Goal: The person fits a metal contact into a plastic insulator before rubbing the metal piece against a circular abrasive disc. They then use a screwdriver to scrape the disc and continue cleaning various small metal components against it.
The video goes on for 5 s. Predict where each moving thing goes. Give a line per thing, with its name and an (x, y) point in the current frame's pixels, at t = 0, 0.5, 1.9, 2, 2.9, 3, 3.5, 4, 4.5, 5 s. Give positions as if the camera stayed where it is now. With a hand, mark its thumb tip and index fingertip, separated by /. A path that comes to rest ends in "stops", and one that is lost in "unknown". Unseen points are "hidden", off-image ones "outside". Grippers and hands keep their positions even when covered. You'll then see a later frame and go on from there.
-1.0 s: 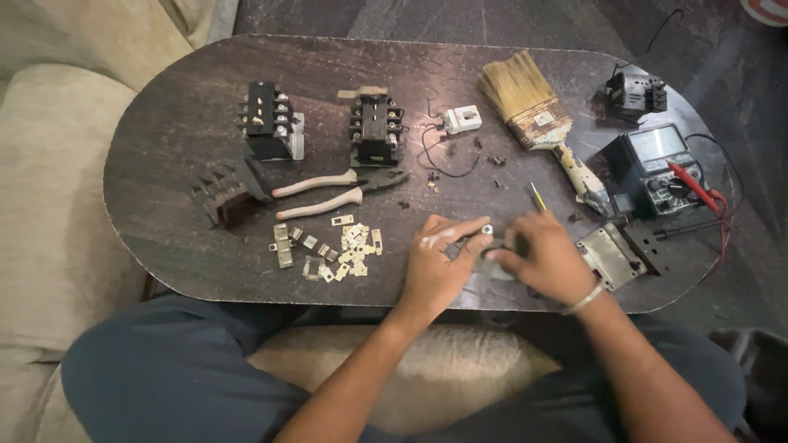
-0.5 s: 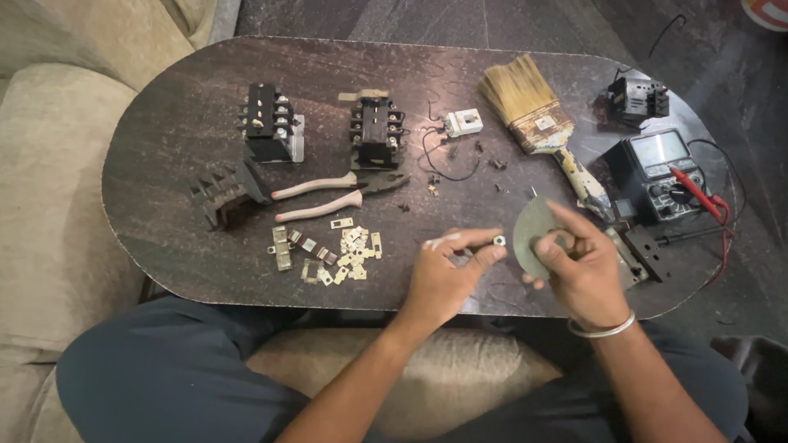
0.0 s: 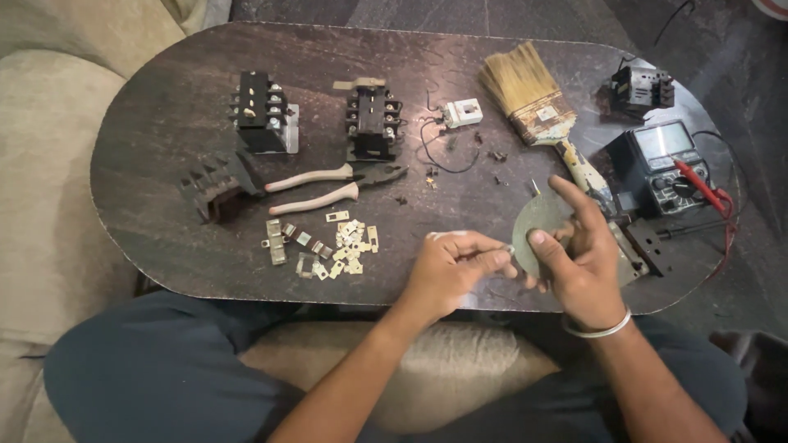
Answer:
grey circular abrasive disc with yellow label: (545, 236) (541, 235) (559, 251) (553, 256) (529, 268) (531, 259) (528, 262) (607, 239) (572, 258) (575, 227)
small metal contact: (508, 249) (506, 244) (513, 261) (513, 262) hidden hidden hidden hidden (517, 264) (526, 267)
left hand: (503, 256)/(510, 254) (500, 250)/(509, 254) (501, 260)/(513, 261) (500, 261)/(510, 263) (494, 258)/(510, 256) (504, 256)/(519, 262) (498, 253)/(525, 257) (505, 263)/(507, 277) (507, 262)/(505, 278) (516, 268)/(525, 273)
right hand: (533, 237)/(553, 183) (525, 239)/(542, 185) (563, 244)/(554, 197) (540, 251)/(544, 204) (523, 257)/(541, 212) (518, 255)/(537, 210) (524, 248)/(537, 210) (619, 237)/(620, 234) (577, 273)/(589, 273) (586, 268)/(582, 246)

